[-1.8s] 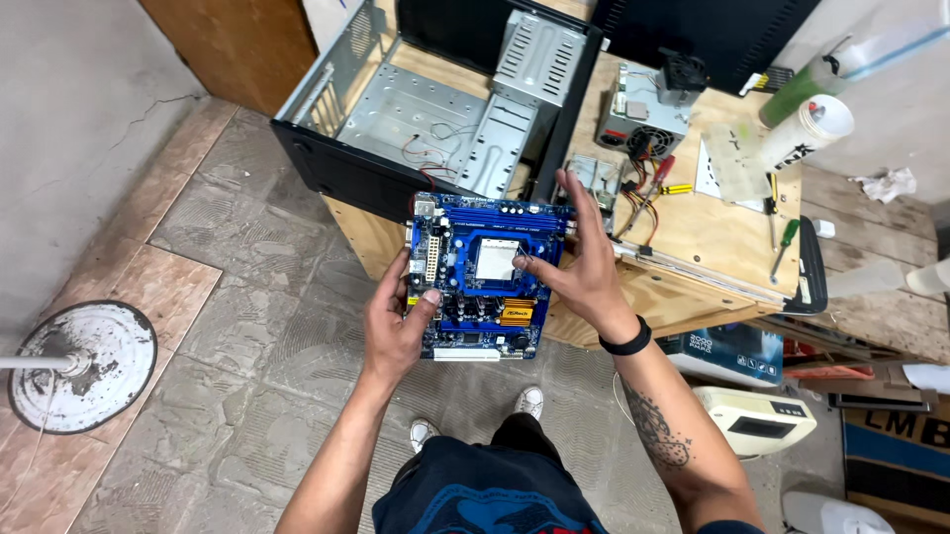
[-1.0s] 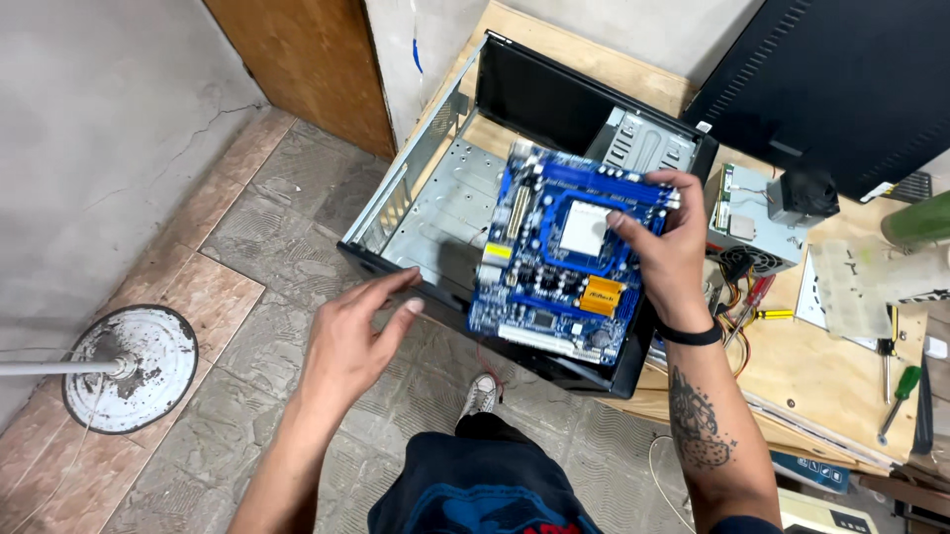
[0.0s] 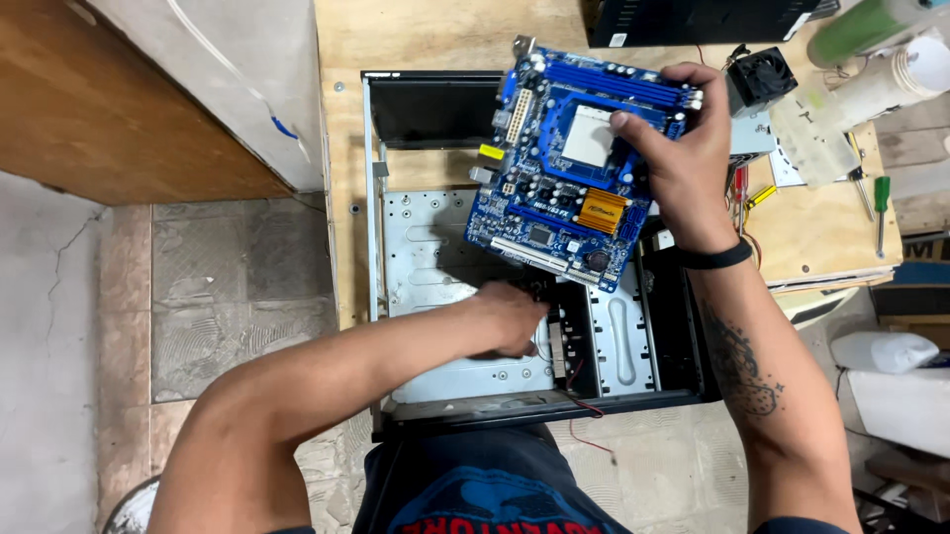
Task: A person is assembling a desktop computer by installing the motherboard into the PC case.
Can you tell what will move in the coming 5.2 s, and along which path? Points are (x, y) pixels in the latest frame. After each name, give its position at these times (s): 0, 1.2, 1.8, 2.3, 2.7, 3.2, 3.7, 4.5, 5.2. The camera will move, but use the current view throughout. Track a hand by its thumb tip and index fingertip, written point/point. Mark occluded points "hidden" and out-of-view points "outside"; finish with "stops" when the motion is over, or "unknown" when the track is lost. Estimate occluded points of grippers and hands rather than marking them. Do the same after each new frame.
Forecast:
blue motherboard: (576, 166) (457, 257) (452, 259) (456, 270) stops
bunch of thin case wires: (549, 349) (531, 371) stops
left hand: (534, 353)/(549, 308) (378, 282)/(380, 266) (400, 300)/(393, 275) (396, 304)/(392, 279) stops
right hand: (618, 117)/(670, 80) (462, 217)/(480, 181) (458, 223)/(490, 189) (478, 240)/(507, 206) (482, 245)/(508, 211) (479, 241)/(503, 201) (476, 238)/(492, 195) (475, 237)/(493, 200) (485, 229)/(503, 208)

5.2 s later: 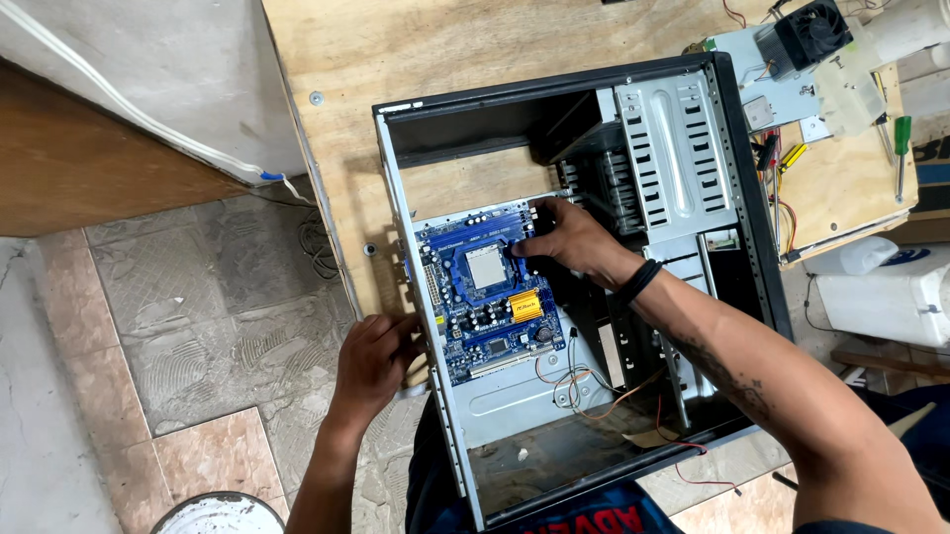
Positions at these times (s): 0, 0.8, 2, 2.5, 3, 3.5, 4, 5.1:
right hand: (519, 248)/(528, 214) (526, 263)/(538, 205) (520, 252)/(527, 194) (524, 262)/(533, 218) (525, 247)/(529, 203) (518, 252)/(521, 208) (540, 223)/(534, 223) (513, 211)/(523, 206)

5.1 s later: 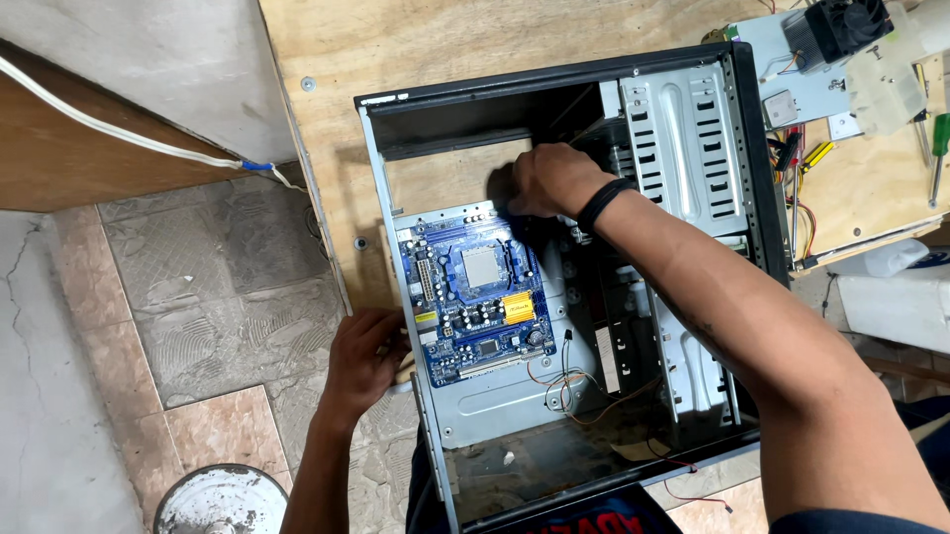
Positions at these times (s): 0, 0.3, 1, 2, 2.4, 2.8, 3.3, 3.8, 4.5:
left hand: (415, 339)/(413, 316) (412, 338)/(412, 319) (413, 339)/(414, 317) (420, 332)/(411, 314) (417, 335)/(409, 313) (414, 329)/(409, 307) (408, 333)/(407, 305) (413, 325)/(409, 304) (396, 327)/(399, 321)
right hand: (513, 203)/(525, 197) (512, 197)/(524, 193) (512, 197)/(529, 199) (508, 204)/(529, 201) (510, 203)/(531, 201) (513, 199)/(527, 198) (521, 189)/(535, 188) (558, 322)/(570, 316) (578, 375)/(585, 378)

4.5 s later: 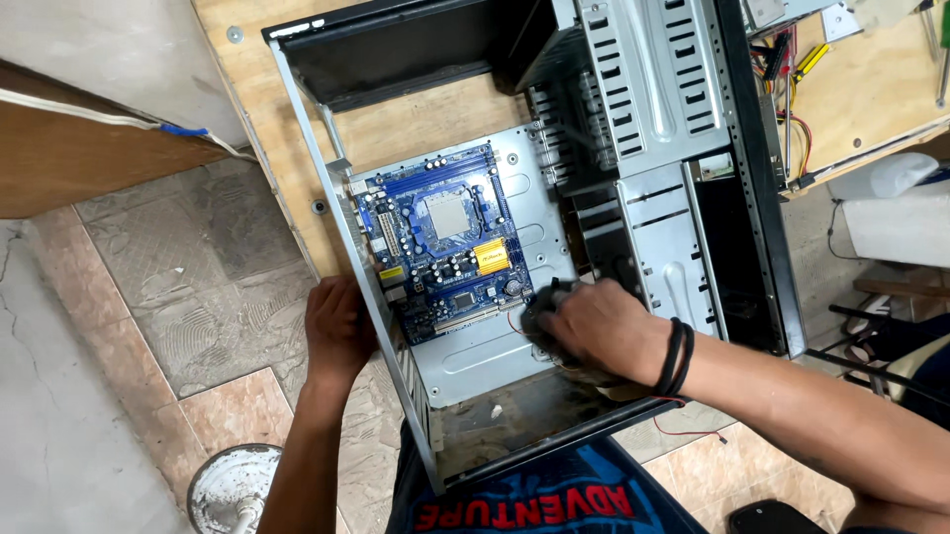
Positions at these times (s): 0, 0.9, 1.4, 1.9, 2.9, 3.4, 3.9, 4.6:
bunch of thin case wires: (546, 334) (539, 344) (495, 375) (514, 334) (533, 323) stops
left hand: (370, 295)/(374, 289) (369, 294)/(377, 287) (369, 289)/(373, 287) (369, 291)/(371, 284) (363, 302)/(367, 289) (306, 359)/(291, 343) (426, 376)/(423, 374) (539, 380)/(531, 376)
right hand: (564, 326)/(572, 328) (566, 322)/(571, 327) (539, 374)/(529, 387) (542, 358)/(531, 364) (831, 223)/(787, 229) (673, 390)/(658, 385) (689, 365)/(672, 360) (781, 317)/(766, 314)

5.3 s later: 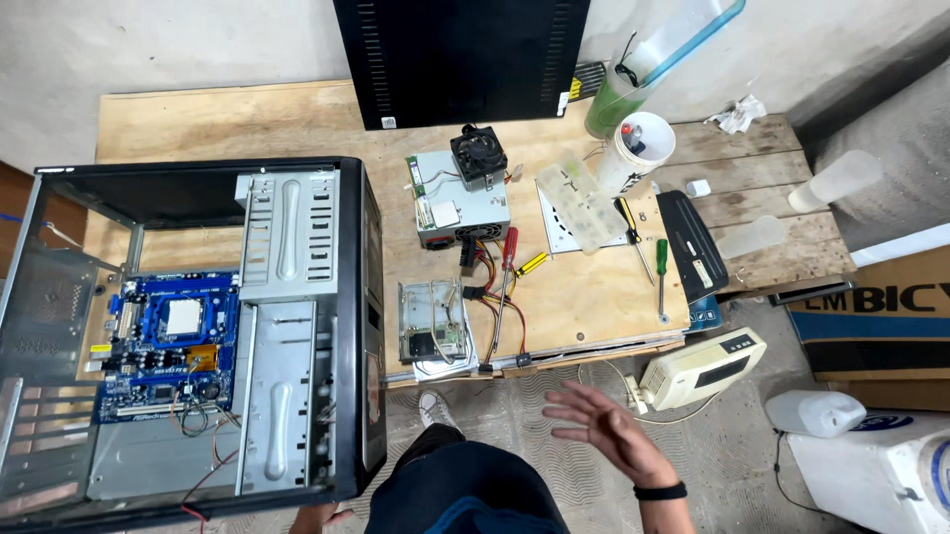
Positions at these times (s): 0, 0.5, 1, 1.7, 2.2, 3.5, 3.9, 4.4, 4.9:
red-handled screwdriver: (503, 285) (503, 285) (503, 285) (503, 285) (502, 279) (501, 288) (517, 376) (478, 490) (462, 526)
small screw: hidden hidden (520, 214) (493, 200) (527, 226) hidden (430, 382) (374, 524) outside
right hand: (611, 415)/(561, 384) (566, 281)/(509, 267) (526, 220)/(520, 210) (496, 198)/(497, 199) (529, 226)/(524, 230) (531, 260)/(527, 251) (559, 399)/(548, 383) outside/(504, 517) outside

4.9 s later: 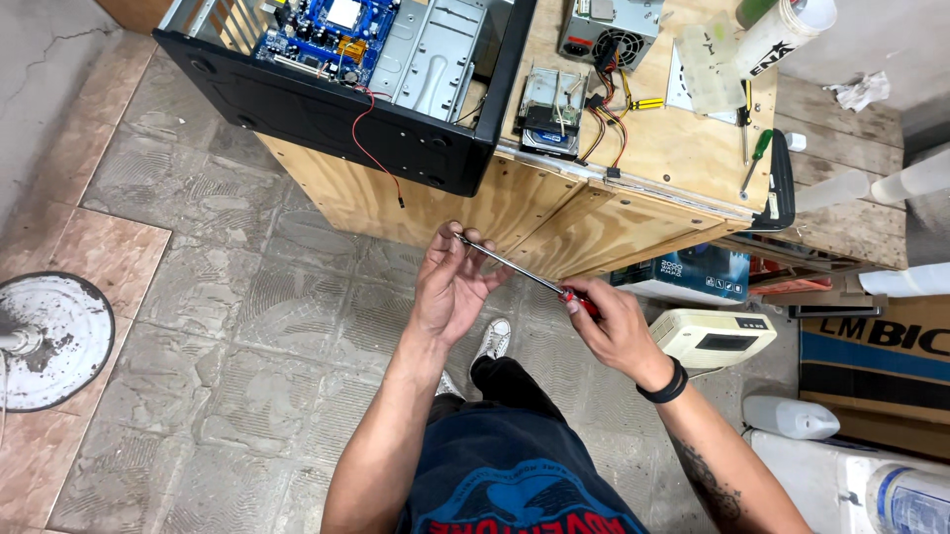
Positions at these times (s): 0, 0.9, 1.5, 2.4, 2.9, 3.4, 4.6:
red-handled screwdriver: (528, 276) (523, 271) (512, 256) (481, 149) outside outside outside
small screw: (457, 234) (445, 232) (433, 220) (388, 123) outside outside outside
left hand: (459, 240)/(459, 228) (446, 239)/(448, 226) (437, 229)/(440, 214) (388, 151)/(394, 114) (123, 88)/(133, 77) (227, 10)/(242, 7) (279, 65)/(289, 26)
right hand: (569, 299)/(559, 283) (560, 296)/(559, 278) (550, 282)/(552, 265) (515, 162)/(519, 144) outside outside outside

